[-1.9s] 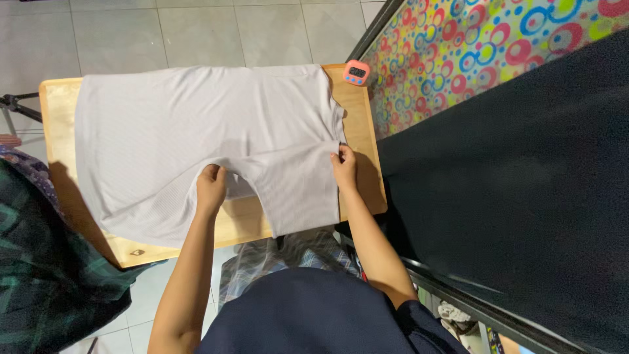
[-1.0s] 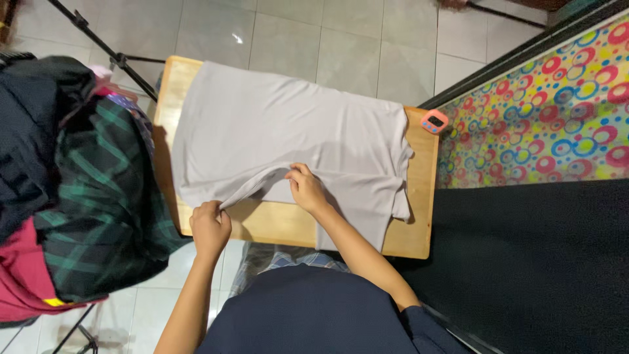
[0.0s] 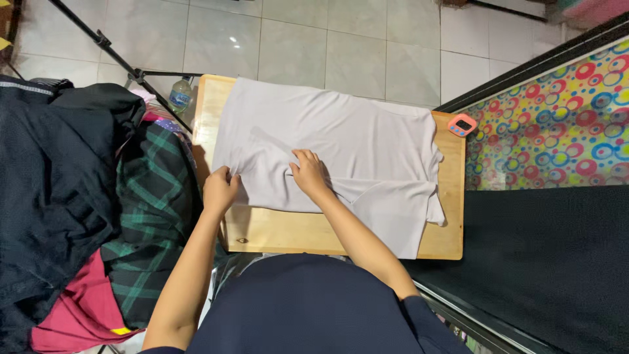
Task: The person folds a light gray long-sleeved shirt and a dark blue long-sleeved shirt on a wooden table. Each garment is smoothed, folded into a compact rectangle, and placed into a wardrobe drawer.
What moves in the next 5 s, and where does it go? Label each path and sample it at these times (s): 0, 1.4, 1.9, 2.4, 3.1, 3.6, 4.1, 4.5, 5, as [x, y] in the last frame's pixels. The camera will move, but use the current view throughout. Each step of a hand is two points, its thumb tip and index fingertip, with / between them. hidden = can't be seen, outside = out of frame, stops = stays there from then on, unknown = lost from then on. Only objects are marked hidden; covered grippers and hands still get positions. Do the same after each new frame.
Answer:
light gray long-sleeved shirt: [324, 152] [332, 156] [335, 153] [331, 155] [352, 158] [366, 160] [383, 165] [401, 168] [421, 178]
left hand: [238, 176]/[229, 178] [358, 221]/[352, 220] [365, 182]/[362, 189] [354, 210]/[354, 206] [374, 192]/[373, 189] [395, 189]/[389, 166] [422, 181]/[428, 160] [446, 165]/[460, 141] [459, 121]/[459, 116]
right hand: [292, 165]/[293, 153] [404, 237]/[410, 238] [427, 201]/[425, 195] [401, 219]/[401, 216] [440, 190]/[426, 180] [455, 200]/[466, 168] [475, 193]/[493, 158] [496, 167]/[513, 137] [536, 119]/[533, 121]

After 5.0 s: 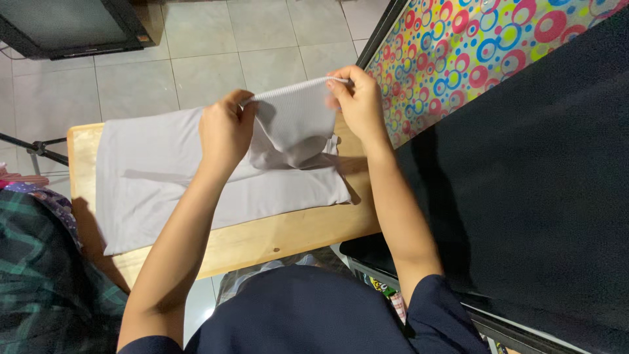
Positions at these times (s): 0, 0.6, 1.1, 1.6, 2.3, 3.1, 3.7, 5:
light gray long-sleeved shirt: [236, 172] [224, 167] [221, 167] [218, 168] [214, 164] [215, 163] [215, 161] [223, 168]
left hand: [251, 105]/[250, 99] [274, 206]/[260, 195] [278, 199]/[263, 197] [274, 183]/[276, 184] [270, 179]/[271, 175] [257, 177]/[243, 171] [261, 178]/[250, 157] [242, 220]/[228, 198]
right hand: [329, 81]/[331, 83] [320, 189]/[324, 174] [312, 176]/[323, 167] [308, 173]/[302, 167] [328, 163]/[322, 156] [321, 158]/[324, 153] [295, 162]/[298, 147] [354, 202]/[356, 192]

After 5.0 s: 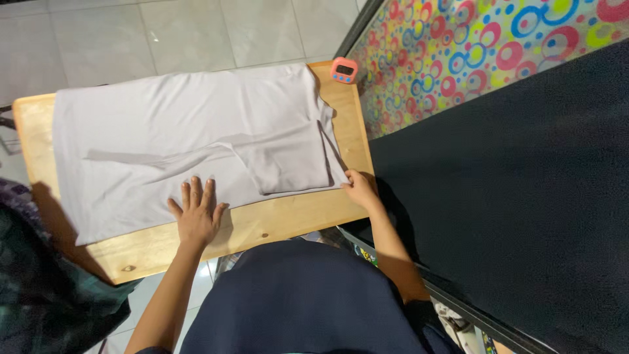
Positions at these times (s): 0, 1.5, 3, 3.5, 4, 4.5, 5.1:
light gray long-sleeved shirt: [201, 146] [173, 142] [186, 169] [197, 178] [196, 174] [194, 205] [202, 208]
left hand: [225, 204]/[209, 180] [80, 162]/[55, 146] [151, 205]/[135, 181] [165, 128]/[154, 111] [178, 115]/[176, 110] [169, 202]/[167, 202] [144, 193]/[148, 181]
right hand: [345, 182]/[348, 172] [194, 143]/[195, 133] [250, 176]/[259, 156] [294, 110]/[299, 105] [292, 91]/[291, 88] [315, 162]/[313, 162] [270, 171]/[269, 166]

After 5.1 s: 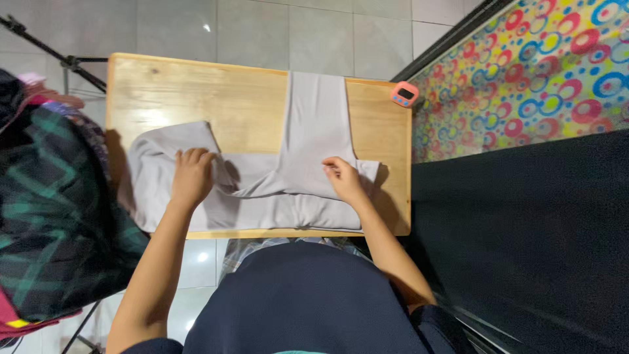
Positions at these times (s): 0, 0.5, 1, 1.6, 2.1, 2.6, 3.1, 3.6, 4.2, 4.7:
light gray long-sleeved shirt: [258, 192] [236, 192] [242, 185] [244, 190] [240, 189] [243, 189] [259, 193] [272, 189] [260, 187] [259, 188]
left hand: [210, 167]/[216, 156] [191, 159]/[207, 150] [136, 203]/[138, 198] [149, 169]/[138, 172] [135, 164]/[125, 152] [185, 188]/[185, 174] [269, 173]/[271, 168] [289, 162]/[289, 163] [283, 215]/[284, 210] [296, 201]/[289, 196]
right hand: [325, 170]/[324, 166] [237, 192]/[236, 179] [246, 200]/[238, 189] [239, 163]/[239, 152] [244, 164]/[244, 158] [286, 172]/[287, 170] [361, 167]/[363, 163] [360, 151]/[360, 149] [362, 210]/[361, 208] [357, 207]/[361, 196]

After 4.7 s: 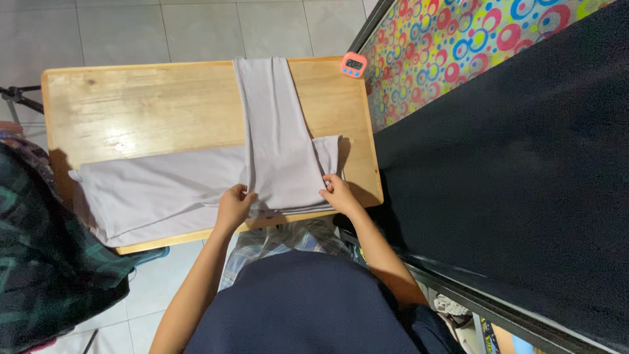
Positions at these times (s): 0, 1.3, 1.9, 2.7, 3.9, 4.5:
left hand: [253, 194]/[247, 191] [252, 139]/[245, 143] [253, 116]/[249, 110] [264, 173]/[263, 175] [263, 203]/[270, 197] [259, 173]/[253, 160]
right hand: [321, 192]/[324, 180] [296, 133]/[302, 132] [288, 116]/[292, 102] [324, 172]/[324, 170] [320, 194]/[320, 186] [316, 157]/[319, 147]

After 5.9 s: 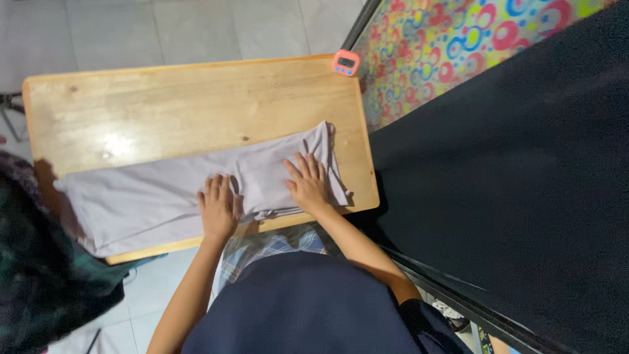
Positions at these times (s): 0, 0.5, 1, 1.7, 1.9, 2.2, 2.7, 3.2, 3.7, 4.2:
light gray long-sleeved shirt: [206, 192] [204, 193] [199, 193] [193, 197] [186, 201] [190, 199] [194, 196] [210, 190] [210, 190] [200, 194]
left hand: [235, 197]/[224, 178] [158, 230]/[155, 221] [111, 236]/[93, 234] [75, 208]/[70, 208] [61, 201]/[50, 195] [76, 226]/[65, 212] [92, 206]/[76, 198] [96, 178]/[80, 177] [78, 166]/[73, 163] [133, 203]/[113, 181]
right hand: [285, 181]/[285, 160] [240, 197]/[239, 192] [210, 217]/[209, 210] [207, 212]/[208, 207] [208, 212]/[208, 207] [212, 219]/[204, 216] [198, 191]/[199, 188] [201, 157]/[201, 149] [198, 153]/[203, 150] [171, 192]/[170, 168]

